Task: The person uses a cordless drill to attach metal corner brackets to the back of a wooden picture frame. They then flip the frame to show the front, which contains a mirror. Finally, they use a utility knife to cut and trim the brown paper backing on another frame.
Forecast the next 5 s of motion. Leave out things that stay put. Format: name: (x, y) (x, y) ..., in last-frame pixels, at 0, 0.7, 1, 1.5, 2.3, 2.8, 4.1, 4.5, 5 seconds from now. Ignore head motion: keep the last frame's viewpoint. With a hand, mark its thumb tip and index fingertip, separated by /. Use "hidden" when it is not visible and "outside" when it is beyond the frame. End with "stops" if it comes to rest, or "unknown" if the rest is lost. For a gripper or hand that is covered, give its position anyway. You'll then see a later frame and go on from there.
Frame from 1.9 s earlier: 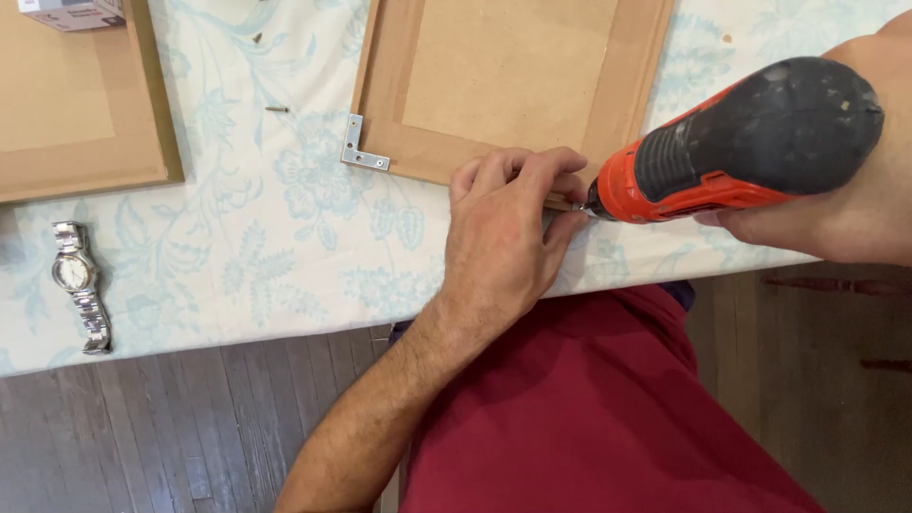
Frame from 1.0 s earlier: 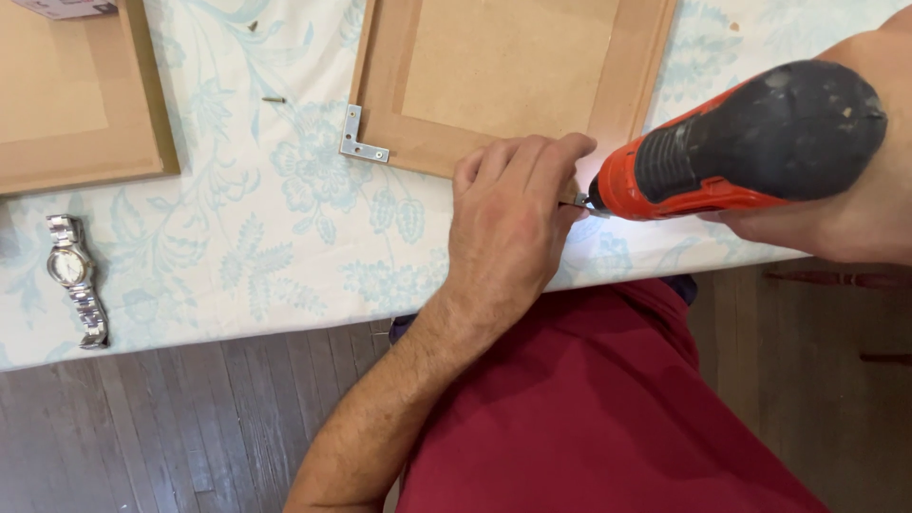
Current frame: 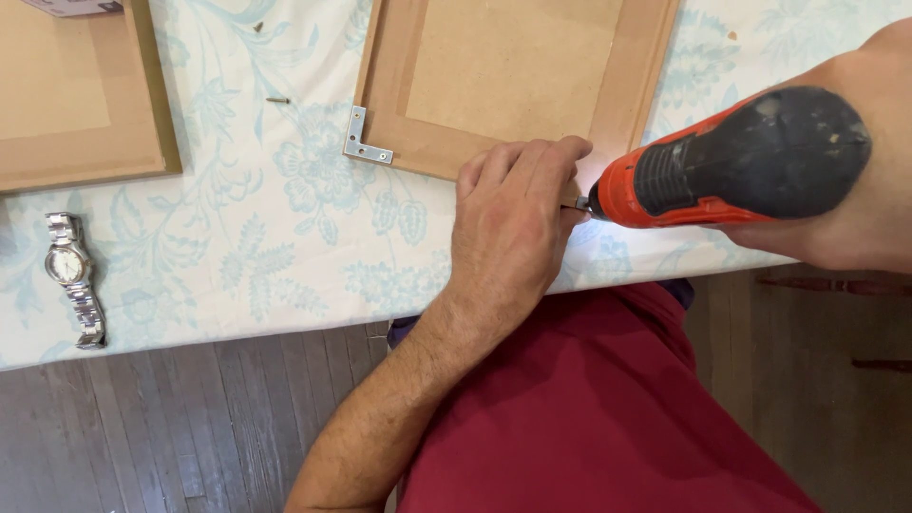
orange and black cordless drill: (727, 164) (712, 175) (707, 192) (867, 156) (834, 183) hidden (817, 184) (832, 169) (809, 147)
left hand: (579, 218)/(582, 154) (576, 222)/(577, 158) (580, 220)/(584, 191) (595, 209)/(610, 200) (586, 219)/(602, 169) (593, 212)/(596, 175) (601, 225)/(601, 176) (603, 225)/(612, 172) (597, 201)/(606, 190)
right hand: (715, 211)/(781, 182) (698, 208)/(774, 190) (713, 220)/(737, 184) (911, 120)/(871, 184) (880, 180)/(861, 145) unknown

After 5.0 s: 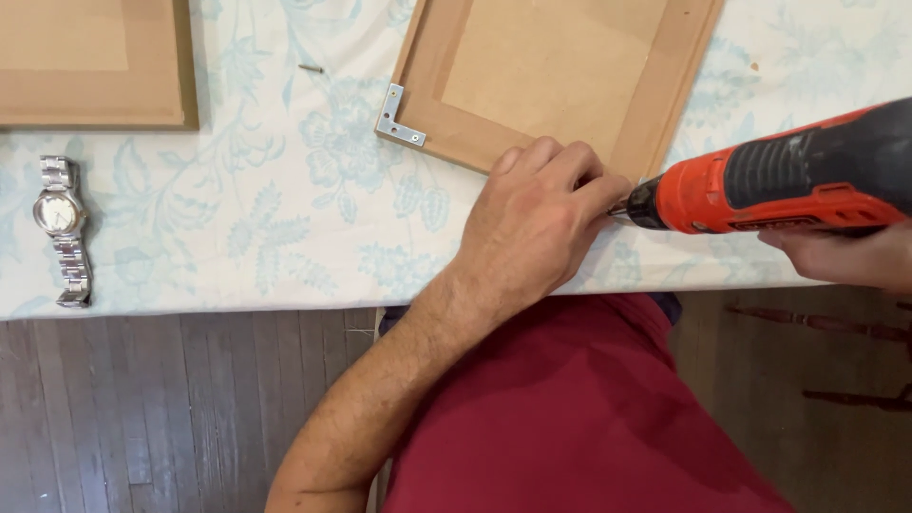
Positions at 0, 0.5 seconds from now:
right hand: (842, 198)/(818, 178) (828, 205)/(831, 200)

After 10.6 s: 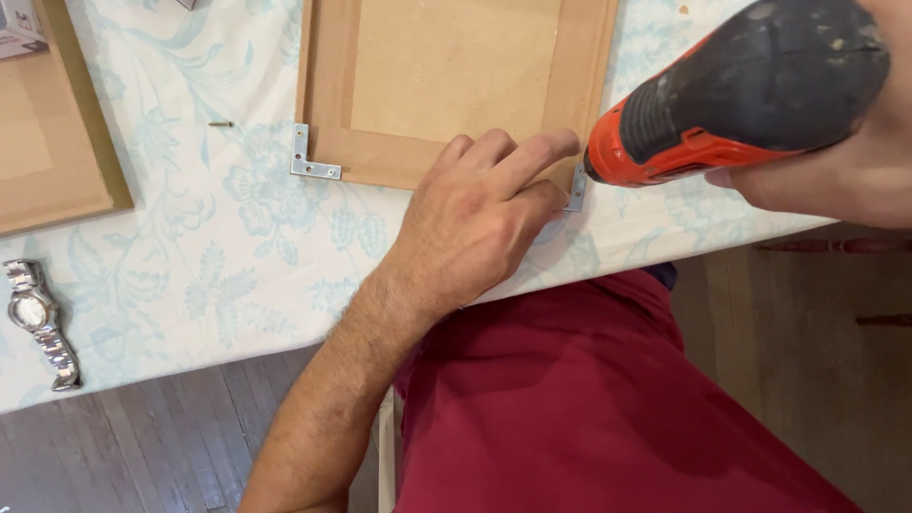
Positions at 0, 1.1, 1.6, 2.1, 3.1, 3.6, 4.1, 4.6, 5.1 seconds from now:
orange and black cordless drill: (734, 100) (713, 100) (717, 100) (718, 100) (736, 95) (699, 92) stops
left hand: (540, 179)/(533, 209) (541, 179)/(538, 204) (544, 180)/(538, 203) (544, 182)/(541, 203) stops
right hand: (713, 165)/(727, 113) (703, 170)/(670, 91) (706, 169)/(671, 95) (706, 168)/(675, 92) (716, 160)/(715, 110) (694, 157)/(707, 127) (694, 158)/(691, 109) (695, 159)/(673, 104) (695, 161)/(674, 103)

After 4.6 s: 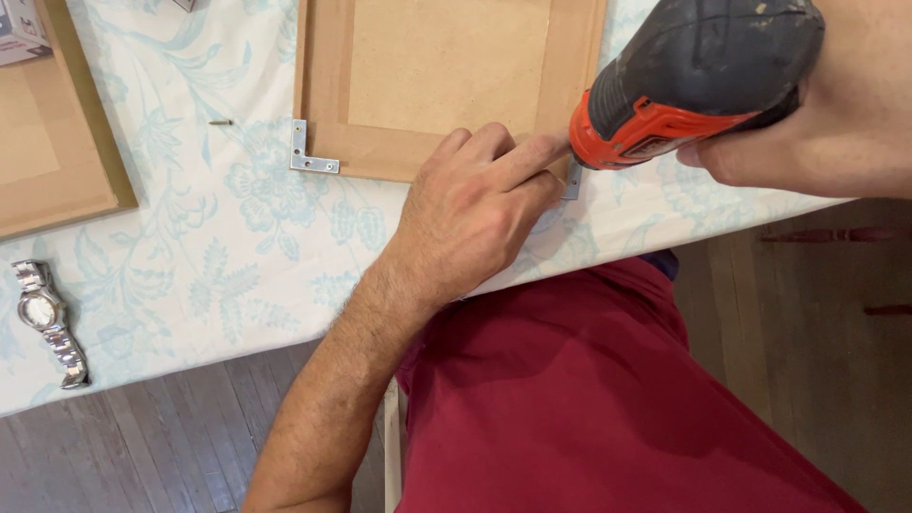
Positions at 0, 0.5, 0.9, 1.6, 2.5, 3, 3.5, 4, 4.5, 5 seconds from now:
orange and black cordless drill: (693, 78) (692, 80) (689, 83) (667, 83) (690, 78) (685, 82) (706, 77) (707, 80) stops
left hand: (543, 179)/(546, 191) (542, 176)/(542, 194) (541, 179)/(542, 194) (544, 178)/(542, 190) (555, 179)/(546, 189) (543, 177)/(541, 192) (550, 175)/(544, 185) (564, 182)/(552, 180) stops
right hand: (686, 148)/(663, 94) (686, 150)/(664, 93) (682, 148)/(684, 96) (672, 138)/(715, 124) (681, 146)/(662, 94) (672, 168)/(690, 107) (687, 153)/(695, 102) (688, 155)/(694, 105) (683, 156)/(692, 102) (683, 158)/(691, 97)

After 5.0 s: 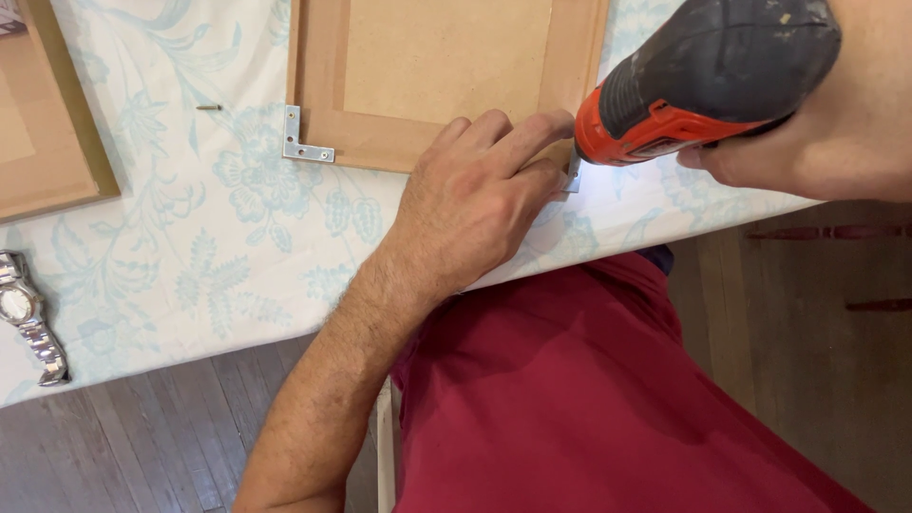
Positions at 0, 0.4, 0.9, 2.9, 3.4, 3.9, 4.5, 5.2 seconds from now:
orange and black cordless drill: (704, 80) (705, 79) (704, 81) (845, 101) (840, 100) (830, 101) (828, 91) (823, 88)
right hand: (681, 151)/(690, 90) (684, 151)/(683, 91) (682, 154)/(678, 86) outside/(887, 81) outside (907, 60)/(870, 85) outside/(870, 71) outside/(852, 55)

